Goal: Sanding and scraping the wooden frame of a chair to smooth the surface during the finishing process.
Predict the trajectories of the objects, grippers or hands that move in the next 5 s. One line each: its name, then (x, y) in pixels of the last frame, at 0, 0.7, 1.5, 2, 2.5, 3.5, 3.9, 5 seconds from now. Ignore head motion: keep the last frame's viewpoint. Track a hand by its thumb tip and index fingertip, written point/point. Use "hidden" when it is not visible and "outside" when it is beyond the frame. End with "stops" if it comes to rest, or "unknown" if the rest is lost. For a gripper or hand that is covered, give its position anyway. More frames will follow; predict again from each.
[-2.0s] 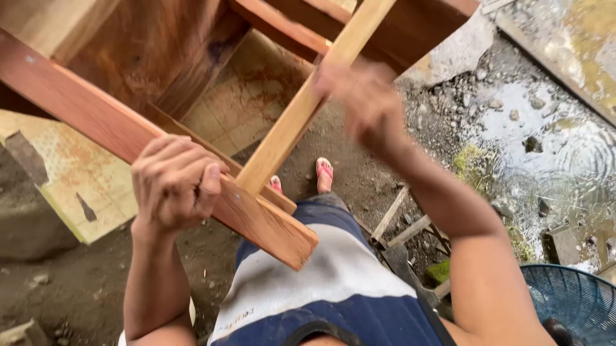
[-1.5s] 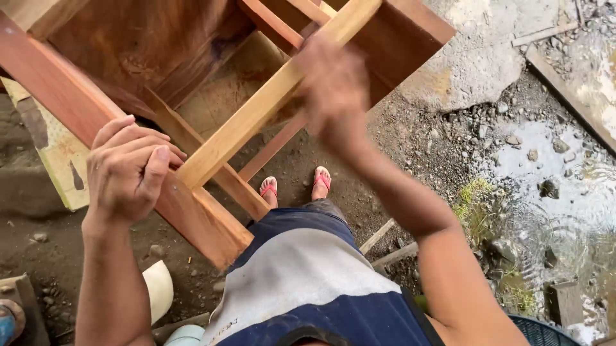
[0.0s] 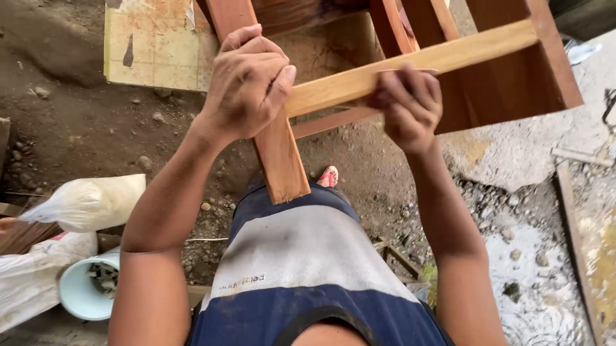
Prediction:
folded reddish sandpaper piece: (397, 81) hidden hidden hidden (292, 80) (602, 44) outside outside
left hand: (291, 67)/(286, 81) (294, 68)/(284, 89) (286, 65)/(288, 94) (272, 53)/(286, 21) (267, 36)/outside (304, 60)/(305, 39) (460, 69)/(423, 47) (568, 23)/(538, 2)
right hand: (386, 99)/(388, 107) (437, 66)/(474, 48) (378, 95)/(395, 59) (405, 73)/(376, 53) (305, 72)/(280, 71) outside/(613, 28) outside outside

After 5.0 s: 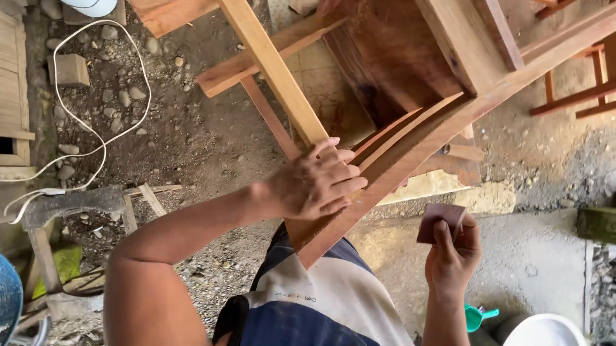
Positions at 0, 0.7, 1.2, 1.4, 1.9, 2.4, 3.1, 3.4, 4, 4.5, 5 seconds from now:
folded reddish sandpaper piece: (441, 223) (435, 105) (352, 99) (336, 96) (352, 124) (353, 134) (354, 145) (354, 140) (322, 75) (362, 130) (495, 139)
left hand: (352, 205)/(367, 181) (441, 121)/(432, 99) (360, 129)/(353, 94) (328, 99)/(336, 103) (347, 147)/(373, 145) unknown
right hand: (443, 225)/(455, 217) (425, 114)/(446, 96) (491, 64)/(483, 56) (489, 65)/(479, 61) (481, 61)/(473, 62) (499, 56)/(490, 62) (508, 48)/(498, 57) (505, 51)/(495, 59) (505, 45)/(496, 55) (550, 39)/(528, 49) (492, 138)/(478, 130)

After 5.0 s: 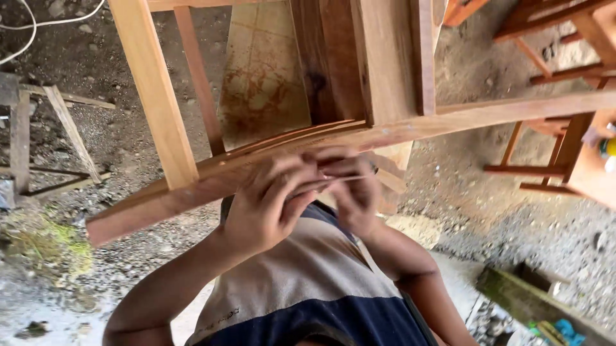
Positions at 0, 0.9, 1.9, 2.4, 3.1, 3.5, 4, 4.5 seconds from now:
folded reddish sandpaper piece: (332, 180) (465, 189) (393, 227) (308, 201) (373, 196) (319, 183) (320, 182) hidden
wooden-handled scraper blade: (385, 173) (385, 173) (385, 173) (385, 173) (385, 173) (385, 173) (362, 166) (485, 212)
left hand: (312, 195)/(315, 163) (358, 154)/(322, 125) (333, 156)/(319, 127) (246, 171)/(240, 145) (217, 198)/(187, 175) (297, 167)/(280, 140) (311, 168)/(287, 147) (359, 150)/(366, 117)
right hand: (330, 178)/(324, 164) (466, 171)/(463, 177) (434, 206)/(448, 201) (386, 192)/(373, 146) (434, 170)/(427, 176) (339, 168)/(342, 170) (381, 161)/(374, 169) (493, 194)/(500, 191)

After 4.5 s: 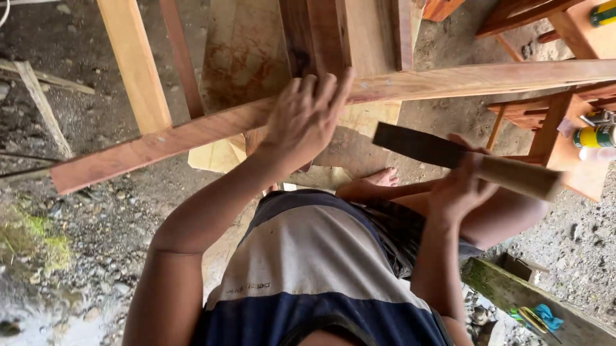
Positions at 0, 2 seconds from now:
wooden-handled scraper blade: (462, 160) (400, 14)
left hand: (340, 108)/(347, 71) (258, 90)/(267, 95)
right hand: (471, 152)/(478, 148) outside

